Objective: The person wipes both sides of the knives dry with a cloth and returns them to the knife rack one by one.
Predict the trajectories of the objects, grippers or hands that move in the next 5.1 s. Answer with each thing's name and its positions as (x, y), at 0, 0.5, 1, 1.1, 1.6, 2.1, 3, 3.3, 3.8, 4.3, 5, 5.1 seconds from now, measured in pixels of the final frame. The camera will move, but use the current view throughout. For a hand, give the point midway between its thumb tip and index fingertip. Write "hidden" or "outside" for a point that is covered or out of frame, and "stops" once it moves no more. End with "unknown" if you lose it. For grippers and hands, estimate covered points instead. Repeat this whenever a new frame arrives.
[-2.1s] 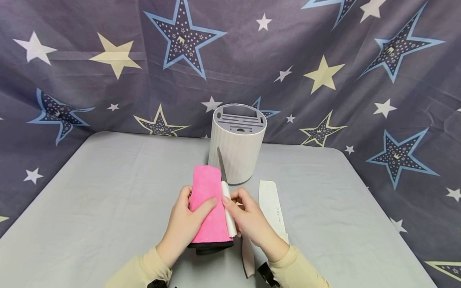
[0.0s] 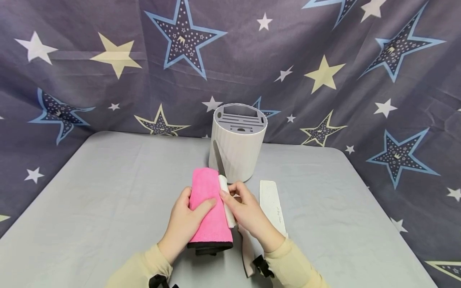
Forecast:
pink cloth with black trim: (210, 210) (208, 198) (207, 195) (207, 196) (210, 198) (213, 200) (210, 202) (210, 205) (218, 217) (219, 216) (207, 198) (206, 195)
slim white knife: (223, 182) (223, 184) (228, 179) (228, 179) (232, 176) (230, 176) (222, 182) (223, 179) (226, 174) (227, 175) (221, 182) (221, 182)
left hand: (204, 197) (202, 186) (200, 183) (200, 184) (203, 185) (206, 187) (203, 190) (205, 193) (215, 200) (215, 201) (201, 185) (200, 183)
right hand: (217, 193) (217, 195) (225, 185) (226, 186) (224, 184) (222, 182) (215, 182) (215, 178) (221, 173) (223, 175) (219, 183) (218, 184)

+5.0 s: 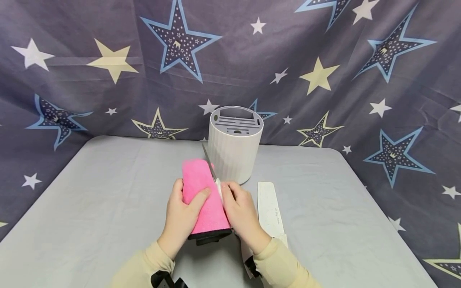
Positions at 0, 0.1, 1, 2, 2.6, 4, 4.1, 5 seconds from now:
pink cloth with black trim: (205, 200) (203, 198) (212, 210) (220, 221) (217, 219) (198, 200) (198, 200) (197, 205)
slim white knife: (218, 184) (218, 184) (224, 178) (232, 172) (251, 154) (280, 112) (279, 111) (255, 118)
left hand: (198, 188) (196, 185) (207, 195) (217, 204) (212, 205) (193, 186) (192, 186) (191, 193)
right hand: (216, 185) (215, 186) (220, 180) (224, 175) (244, 157) (280, 109) (279, 107) (252, 112)

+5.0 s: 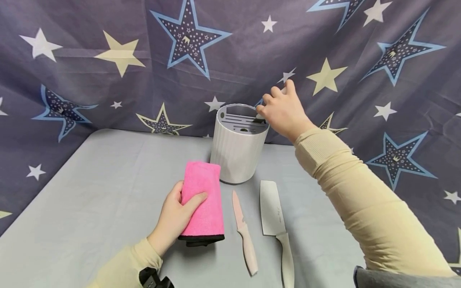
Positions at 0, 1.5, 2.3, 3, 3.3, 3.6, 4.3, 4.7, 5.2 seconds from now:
pink cloth with black trim: (202, 202) (203, 202) (197, 201) (201, 214) (201, 219) (201, 221) (204, 226) (201, 220) (198, 205)
small pale pink knife: (243, 230) (243, 230) (243, 230) (243, 230) (243, 230) (243, 230) (246, 230) (250, 223) (254, 209)
left hand: (197, 190) (197, 190) (192, 189) (197, 202) (197, 205) (197, 209) (201, 214) (199, 209) (195, 196)
right hand: (260, 111) (251, 112) (251, 138) (246, 186) (244, 205) (245, 226) (243, 239) (247, 229) (251, 216)

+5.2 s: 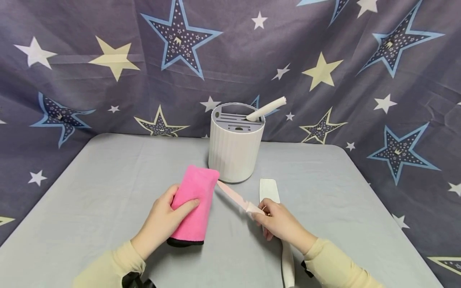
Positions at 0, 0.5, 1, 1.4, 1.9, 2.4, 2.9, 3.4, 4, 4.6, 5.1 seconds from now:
pink cloth with black trim: (194, 206) (191, 180) (209, 177) (216, 192) (215, 199) (216, 203) (215, 209) (215, 214) (215, 214) (213, 208) (206, 202)
small pale pink knife: (251, 208) (245, 211) (240, 211) (240, 212) (246, 211) (246, 213) (244, 216) (242, 221) (243, 221) (241, 218) (240, 215)
left hand: (191, 196) (188, 173) (197, 179) (210, 192) (213, 203) (214, 211) (208, 215) (205, 220) (212, 220) (209, 210) (199, 203)
right hand: (248, 215) (242, 215) (236, 215) (235, 215) (236, 213) (236, 215) (236, 218) (232, 223) (233, 224) (234, 222) (238, 220)

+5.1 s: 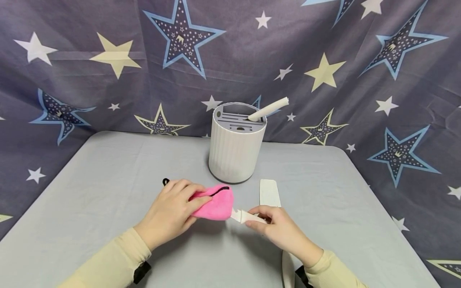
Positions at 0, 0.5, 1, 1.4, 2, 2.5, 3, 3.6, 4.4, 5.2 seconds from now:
pink cloth with black trim: (207, 202) (203, 202) (205, 203) (206, 206) (208, 207) (211, 209) (213, 210) (201, 202) (195, 202) (205, 206)
left hand: (200, 204) (195, 200) (199, 201) (201, 204) (204, 204) (208, 207) (210, 208) (197, 202) (192, 203) (202, 206)

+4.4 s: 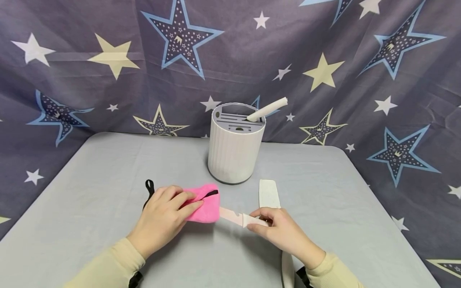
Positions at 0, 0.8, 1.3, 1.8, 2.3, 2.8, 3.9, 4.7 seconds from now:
pink cloth with black trim: (194, 202) (203, 207) (202, 205) (202, 207) (204, 207) (202, 202) (207, 205) (209, 207)
left hand: (191, 204) (201, 207) (198, 202) (198, 206) (202, 208) (201, 201) (205, 206) (208, 209)

